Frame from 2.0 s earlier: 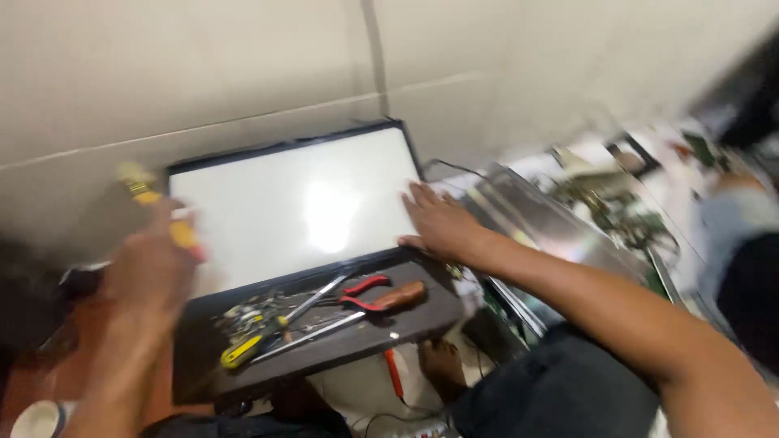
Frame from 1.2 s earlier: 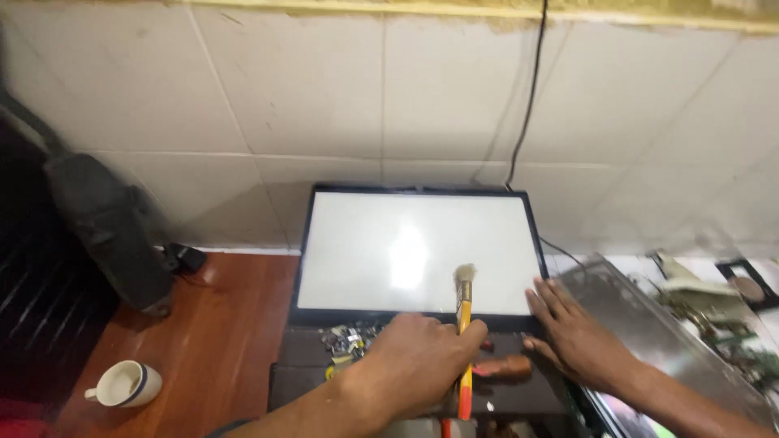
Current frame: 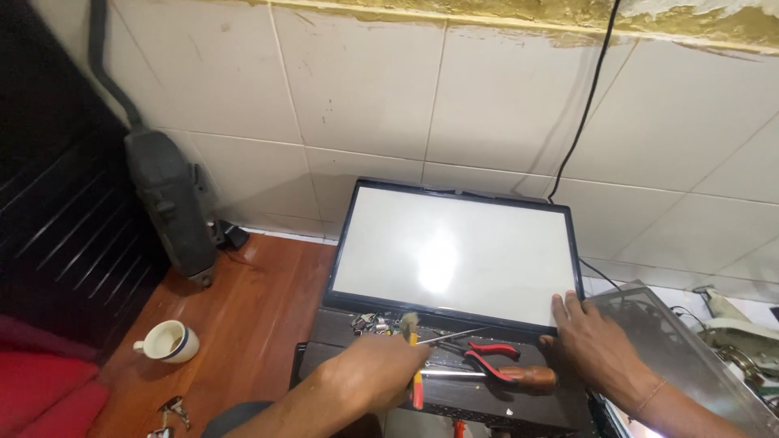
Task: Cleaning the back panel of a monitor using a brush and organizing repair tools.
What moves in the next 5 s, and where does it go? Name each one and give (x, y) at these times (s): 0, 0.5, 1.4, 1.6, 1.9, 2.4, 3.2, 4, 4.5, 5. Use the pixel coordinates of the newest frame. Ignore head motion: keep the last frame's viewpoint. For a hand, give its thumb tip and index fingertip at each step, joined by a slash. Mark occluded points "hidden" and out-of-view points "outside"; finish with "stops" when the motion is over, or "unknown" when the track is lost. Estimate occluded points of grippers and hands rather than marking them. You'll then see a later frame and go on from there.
yellow paintbrush with red tip: (414, 355) (397, 413) (383, 225) (342, 209) (331, 207) (320, 222) (320, 248) (323, 251) (328, 244) (330, 236)
left hand: (399, 388)/(404, 371) outside/(387, 428) (398, 242)/(401, 238) (368, 213)/(359, 211) (359, 211)/(345, 210) (350, 223)/(335, 224) (333, 245)/(324, 251) (341, 234)/(326, 247) (343, 232)/(329, 243) (341, 229)/(334, 237)
right hand: (546, 340)/(558, 295) (553, 323)/(560, 320) (547, 341)/(555, 321) (546, 336)/(552, 315) (538, 346)/(557, 326) (565, 277)/(586, 279) (587, 255)/(577, 278) (572, 253)/(564, 272) (564, 250)/(556, 272) (589, 262)/(577, 287)

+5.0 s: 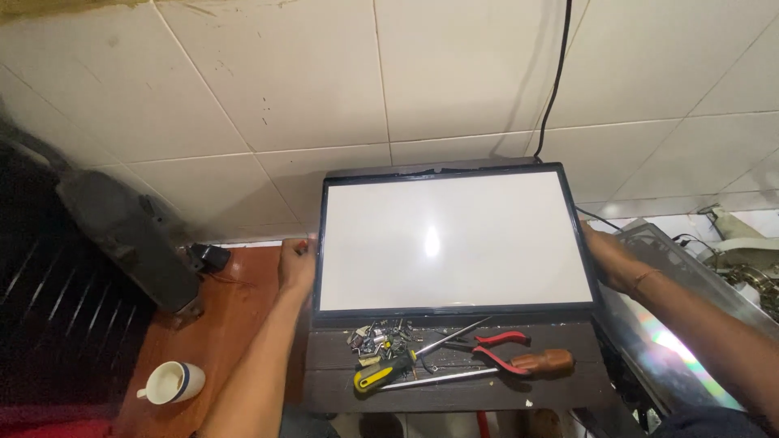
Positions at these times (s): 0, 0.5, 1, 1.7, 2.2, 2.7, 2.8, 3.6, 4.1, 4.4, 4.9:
yellow paintbrush with red tip: (301, 248) (301, 238) (299, 243) (302, 237) (301, 237) (308, 231) (309, 233) (451, 243) (512, 238) (508, 253) (483, 254)
left hand: (310, 238)/(306, 247) (323, 237)/(319, 237) (322, 242)/(317, 238) (329, 240)/(320, 235) (328, 242)/(319, 235) (342, 237)/(323, 227) (339, 235)/(323, 227) (461, 272)/(467, 227) (455, 280)/(441, 226) (409, 282)/(369, 238) (436, 305)/(382, 271)
right hand: (580, 216)/(572, 244) (573, 220)/(572, 244) (544, 243)/(559, 216) (502, 267)/(518, 230) (439, 363)/(420, 329) (464, 327)/(455, 269) (464, 330)/(455, 274) (471, 293)/(465, 262) (497, 282)/(489, 274) (498, 284)/(493, 285) (481, 285)/(475, 283)

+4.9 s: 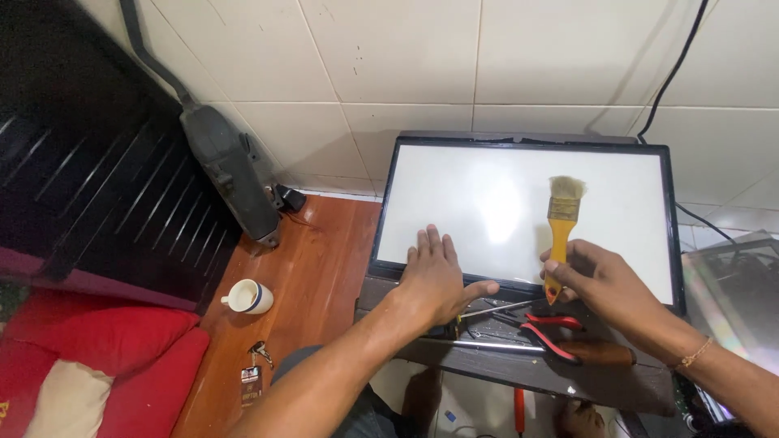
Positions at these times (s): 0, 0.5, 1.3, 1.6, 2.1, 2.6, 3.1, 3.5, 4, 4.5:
yellow paintbrush with red tip: (560, 235) (554, 243) (545, 243) (536, 247) (560, 232) (549, 225) (429, 163) (395, 113) (393, 117) (408, 122)
left hand: (495, 279)/(445, 237) (477, 253)/(448, 215) (396, 199)/(381, 184) (395, 200)/(386, 192) (393, 195)/(383, 209) (470, 219)/(468, 180) (447, 166)/(438, 159) (412, 118)/(394, 126) (411, 123)/(399, 132) (422, 126)/(405, 116)
right hand: (550, 266)/(543, 264) (545, 270)/(545, 272) (550, 276)/(548, 271) (555, 274)/(548, 265) (574, 261)/(569, 254) (574, 244)/(559, 246) (539, 292)/(533, 253) (536, 341)/(526, 287) (543, 356)/(532, 295) (544, 355)/(537, 293)

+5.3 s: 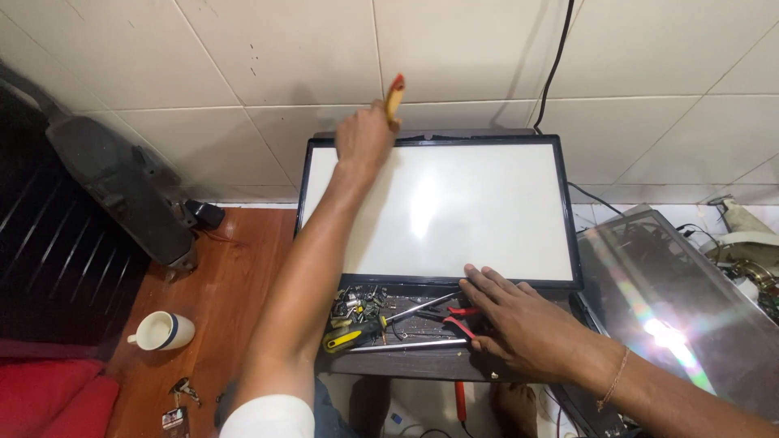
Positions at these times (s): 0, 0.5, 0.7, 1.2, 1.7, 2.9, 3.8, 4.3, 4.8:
yellow paintbrush with red tip: (392, 107) (405, 108) (403, 107) (397, 114) (398, 116) (390, 116) (399, 116) (363, 109) (365, 110)
left hand: (396, 120)/(382, 117) (413, 125)/(395, 125) (423, 128)/(400, 130) (412, 134)/(393, 134) (411, 137)/(393, 132) (395, 134)/(379, 129) (392, 128)/(378, 124) (366, 128)/(349, 121) (373, 131)/(359, 123)

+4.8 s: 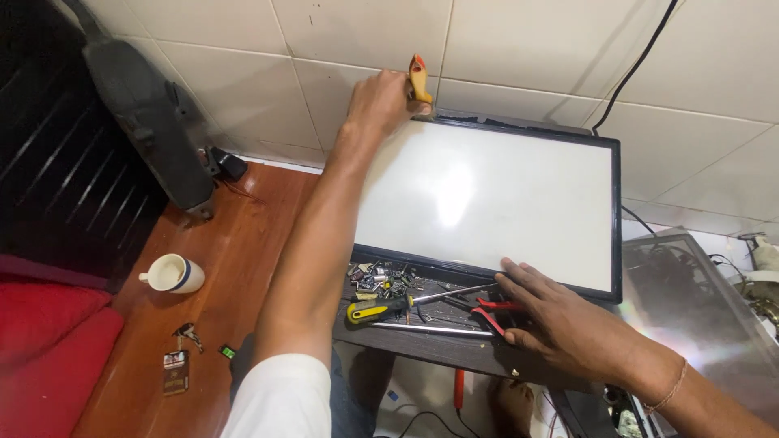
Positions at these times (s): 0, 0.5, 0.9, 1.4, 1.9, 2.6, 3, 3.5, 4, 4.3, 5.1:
yellow paintbrush with red tip: (420, 88) (395, 86) (389, 81) (370, 75) (374, 75) (352, 53) (372, 68) (395, 74) (444, 95) (442, 87) (650, 215)
left hand: (425, 111)/(411, 100) (397, 108)/(383, 95) (394, 103)/(379, 94) (374, 99)/(361, 91) (373, 97)/(360, 90) (334, 69)/(333, 74) (364, 86)/(356, 89) (399, 96)/(384, 94) (430, 105)/(424, 102) (432, 95)/(424, 99) (545, 206)/(566, 204)
right hand: (507, 336)/(498, 276) (506, 337)/(498, 277) (507, 336)/(499, 278) (506, 334)/(499, 278) (507, 335)/(498, 277) (506, 336)/(498, 278) (505, 337)/(496, 280) (507, 336)/(498, 279) (507, 338)/(496, 279) (505, 336)/(495, 278) (601, 208)/(589, 208)

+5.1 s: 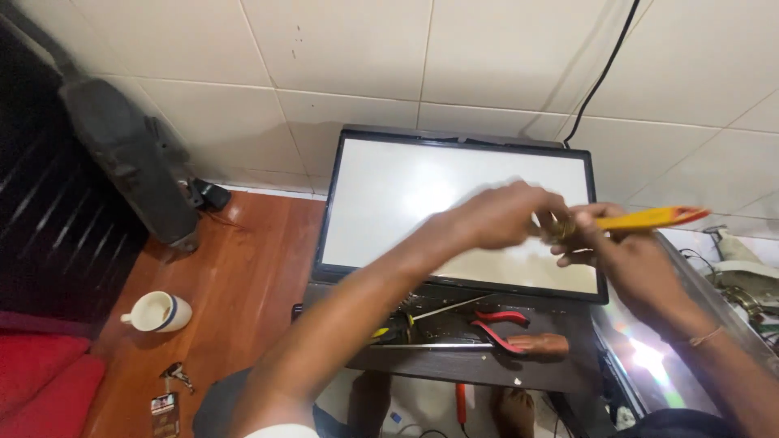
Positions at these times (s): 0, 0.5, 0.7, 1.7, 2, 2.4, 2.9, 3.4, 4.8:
yellow paintbrush with red tip: (621, 223) (585, 147) (533, 124) (561, 139) (546, 131) (537, 136) (565, 135) (518, 149) (626, 143)
left hand: (524, 218)/(544, 216) (431, 148)/(408, 137) (431, 143)/(408, 143) (428, 145)/(407, 148) (430, 144)/(405, 142) stops
right hand: (576, 219)/(565, 219) (549, 159)/(556, 147) (512, 143)/(514, 127) (555, 155)/(556, 151) (548, 150)/(544, 141) (536, 158)/(531, 143) (565, 153)/(563, 145) (497, 166)/(498, 169) (610, 167)/(621, 168)

